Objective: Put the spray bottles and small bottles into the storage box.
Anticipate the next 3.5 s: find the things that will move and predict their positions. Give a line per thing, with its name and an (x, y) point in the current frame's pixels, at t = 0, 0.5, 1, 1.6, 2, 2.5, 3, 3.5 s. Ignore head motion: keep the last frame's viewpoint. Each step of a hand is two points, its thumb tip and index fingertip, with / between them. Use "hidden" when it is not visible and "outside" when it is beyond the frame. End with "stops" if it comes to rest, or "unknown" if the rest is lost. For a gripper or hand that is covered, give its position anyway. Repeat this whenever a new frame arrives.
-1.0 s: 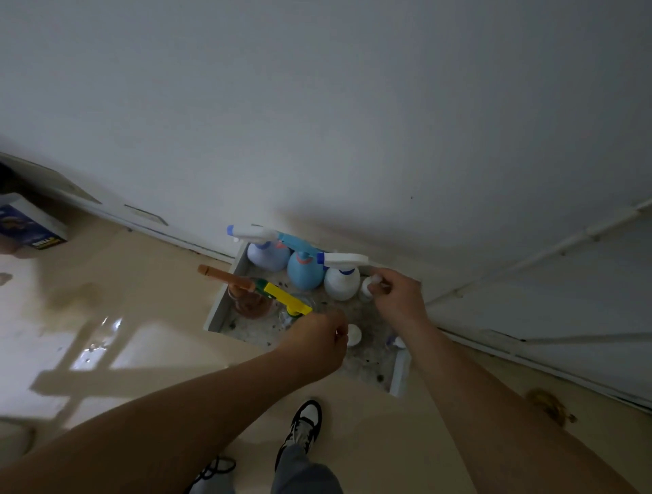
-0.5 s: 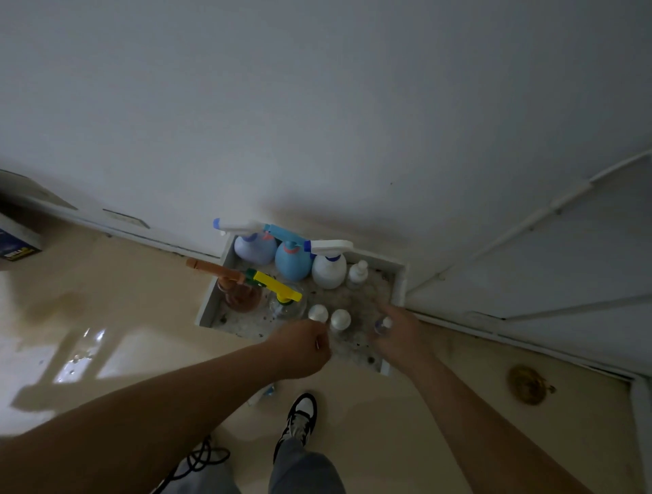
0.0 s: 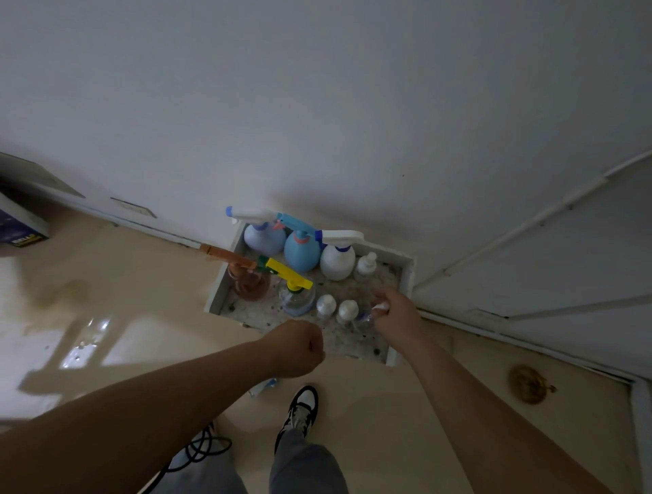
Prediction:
crumpled white and blue wrapper: (264, 386) (264, 386) (264, 386) (264, 386) (264, 386) (264, 386) (268, 385) (282, 356)
left hand: (319, 349)/(312, 354) (303, 354)/(301, 358) (290, 365)/(288, 368) (202, 457)/(186, 470) (165, 486)/(165, 485) (245, 405)/(253, 387) (258, 390)/(258, 384) (265, 367)/(270, 358)
right hand: (375, 310)/(373, 292) (360, 327)/(357, 294) (367, 326)/(356, 304) (259, 375)/(253, 369) (216, 403)/(212, 410) (262, 376)/(259, 377) (281, 378)/(280, 377) (283, 355)/(289, 355)

